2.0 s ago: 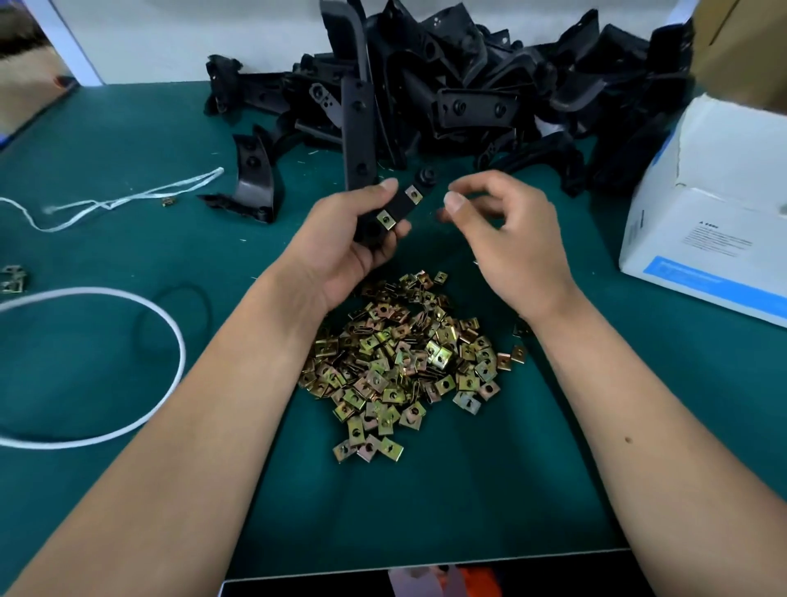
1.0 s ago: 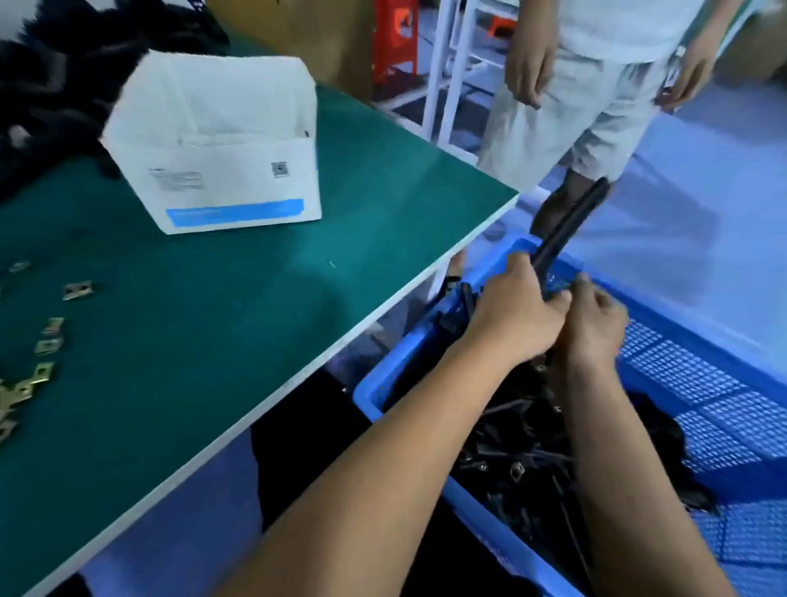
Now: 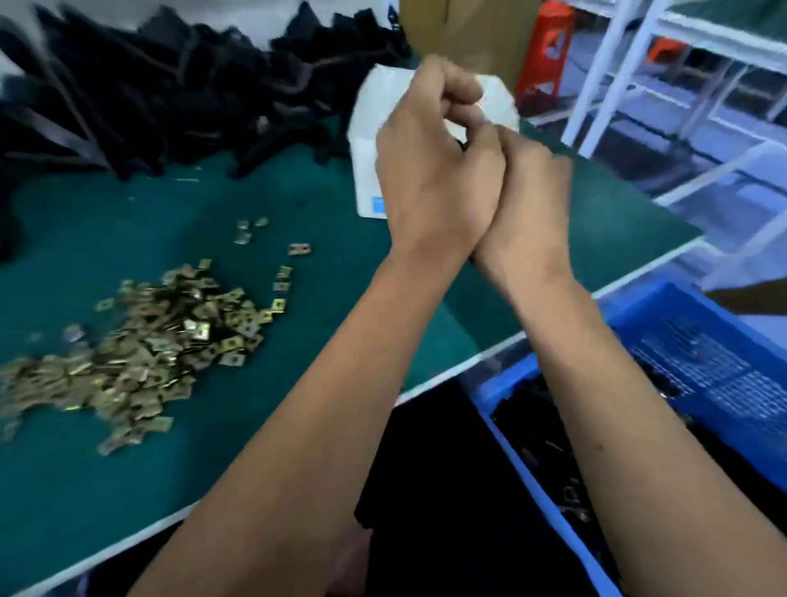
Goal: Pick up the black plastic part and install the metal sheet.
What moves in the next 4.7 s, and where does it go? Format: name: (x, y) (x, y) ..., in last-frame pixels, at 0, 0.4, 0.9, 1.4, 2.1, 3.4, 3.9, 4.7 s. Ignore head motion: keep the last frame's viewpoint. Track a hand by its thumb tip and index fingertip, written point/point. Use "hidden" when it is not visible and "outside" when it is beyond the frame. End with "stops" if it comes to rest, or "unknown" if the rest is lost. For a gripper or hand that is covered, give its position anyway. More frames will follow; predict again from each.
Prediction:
black plastic bracket: hidden outside (52, 235) (57, 239) outside outside (37, 250) (141, 292)
brass-colored metal clip: hidden hidden hidden (111, 230) (116, 229) hidden (123, 218) (99, 227)
left hand: (461, 132)/(474, 107) outside (11, 211)/(15, 249) (54, 262)/(15, 203) outside outside outside (118, 268)/(81, 221)
right hand: (471, 166)/(470, 186) (76, 316)/(138, 269) (119, 270)/(113, 273) (118, 220)/(112, 229) (136, 231)/(124, 219) (140, 220)/(122, 224) (133, 219)/(122, 207) (104, 227)/(98, 219)

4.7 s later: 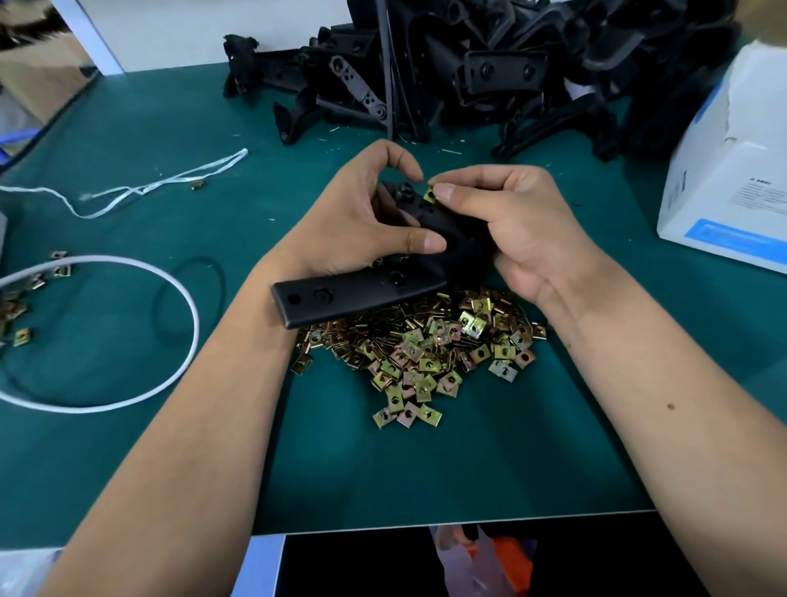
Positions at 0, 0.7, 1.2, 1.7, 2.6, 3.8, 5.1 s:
black plastic bracket: (412, 261) (415, 259) (412, 258) (303, 159) (285, 96) (405, 194) (413, 194)
brass-colored metal clip: (430, 196) (432, 196) (422, 207) (249, 121) hidden (417, 161) (427, 162)
brass-colored metal clip: (438, 227) (438, 227) (438, 227) (438, 227) (447, 177) (448, 192) (443, 203)
left hand: (440, 243)/(414, 185) (441, 240)/(414, 202) (435, 242)/(408, 211) (284, 115)/(296, 126) (319, 130)/(247, 71) (447, 224)/(398, 133) (457, 239)/(414, 126)
right hand: (434, 197)/(432, 188) (436, 198)/(432, 195) (441, 173)/(424, 205) (442, 219)/(439, 210) (455, 170)/(443, 186) (451, 194)/(452, 187) (443, 199)/(460, 170)

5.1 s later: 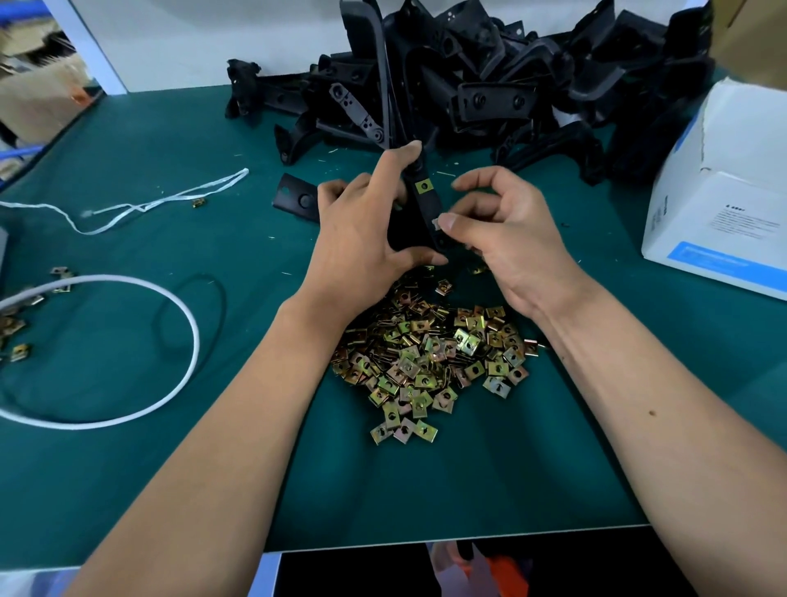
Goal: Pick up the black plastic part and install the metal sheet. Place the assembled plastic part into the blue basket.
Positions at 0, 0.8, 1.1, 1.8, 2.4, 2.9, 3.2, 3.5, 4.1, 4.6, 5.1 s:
black plastic bracket: (409, 215) (412, 216) (423, 215) outside outside hidden hidden hidden hidden hidden hidden
black plastic bracket: (494, 101) (494, 101) (494, 101) (494, 101) (494, 101) (494, 101) (494, 101) (494, 101) (475, 94) (373, 173) (397, 185)
left hand: (451, 259)/(411, 152) (416, 236)/(401, 154) (427, 231)/(410, 150) outside outside outside (618, 192)/(625, 158) (312, 204)/(310, 186) (369, 143)/(387, 169) (331, 180)/(308, 174) (347, 133)/(391, 184)
right hand: (439, 221)/(454, 193) (418, 223)/(432, 223) (426, 219)/(442, 224) outside outside outside (657, 266)/(654, 266) (494, 173)/(502, 121) (452, 87)/(474, 79) (423, 166)/(433, 138) (485, 162)/(481, 124)

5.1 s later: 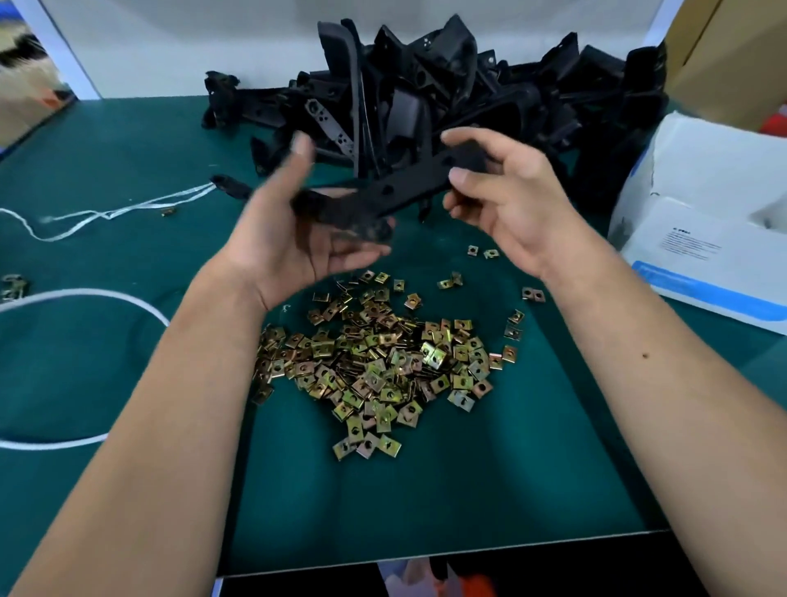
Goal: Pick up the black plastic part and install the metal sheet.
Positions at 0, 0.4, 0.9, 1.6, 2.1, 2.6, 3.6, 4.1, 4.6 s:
black plastic bracket: (369, 201) (332, 173) (331, 194) (350, 202) (358, 203) (351, 204) (361, 195) (298, 206) (318, 212)
brass-colored metal clip: hidden hidden (441, 225) (404, 222) (408, 230) (404, 227) (395, 226) (360, 223) (371, 248)
brass-colored metal clip: hidden hidden hidden hidden hidden hidden hidden (399, 265) (392, 239)
left hand: (318, 149)/(364, 199) (355, 202)/(362, 201) (349, 199)/(360, 195) (381, 214)/(392, 205) (389, 217)/(401, 205) (383, 215)/(395, 204) (389, 222)/(400, 206) (344, 201)/(330, 190) (359, 197)/(359, 199)
right hand: (455, 181)/(451, 145) (465, 257)/(492, 250) (440, 219)/(450, 222) (407, 232)/(405, 221) (411, 236)/(412, 221) (412, 234)/(417, 219) (403, 233)/(416, 213) (394, 266)/(395, 257) (392, 239)/(401, 230)

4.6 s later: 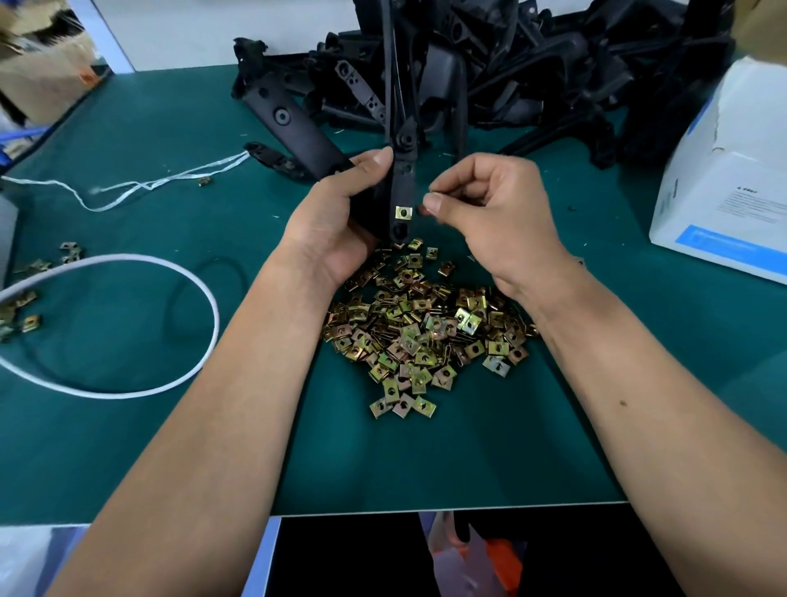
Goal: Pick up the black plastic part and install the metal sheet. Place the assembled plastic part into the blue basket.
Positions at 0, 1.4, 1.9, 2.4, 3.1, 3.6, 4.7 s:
black plastic bracket: (350, 176) (373, 185) (384, 184) (382, 182) (384, 176) (390, 147) outside
brass-colored metal clip: (403, 213) (396, 231) (412, 233) (418, 220) (429, 211) hidden hidden
brass-colored metal clip: (425, 203) (426, 200) (431, 194) (431, 178) (437, 169) hidden hidden
left hand: (392, 160)/(392, 162) (411, 182)/(416, 184) (427, 183)/(413, 180) (420, 175)/(413, 183) (426, 168)/(410, 170) (432, 175)/(400, 148) outside
right hand: (425, 204)/(434, 194) (429, 204)/(453, 182) (433, 198)/(456, 176) (438, 187)/(436, 192) (449, 162)/(439, 178) (452, 197)/(469, 179) outside

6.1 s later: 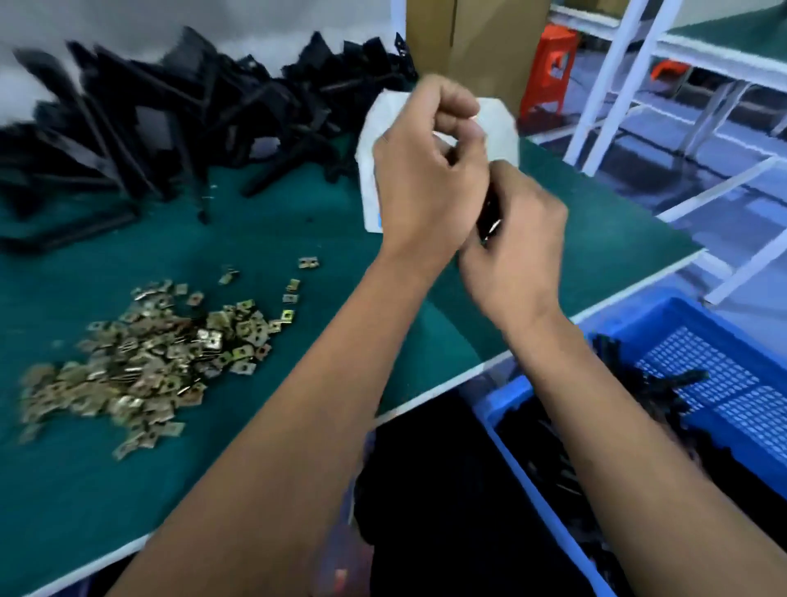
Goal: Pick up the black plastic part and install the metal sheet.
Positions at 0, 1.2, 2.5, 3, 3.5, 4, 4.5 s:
black plastic bracket: (68, 231) (70, 233) (114, 238) (121, 242) (131, 238) (132, 238) (73, 231)
brass-colored metal clip: hidden hidden (127, 232) (124, 237) (131, 231) (134, 227) (73, 211)
left hand: (451, 152)/(470, 124) (63, 257)/outside (90, 246)/(48, 229) (104, 248)/(56, 234) (117, 243)/(62, 230) (122, 241)/(66, 228) (55, 226)/(6, 220)
right hand: (468, 212)/(473, 203) (129, 270)/(127, 276) (135, 234)/(132, 242) (135, 238)/(142, 250) (142, 231)/(150, 240) (140, 209)/(162, 246) (144, 251)/(144, 258)

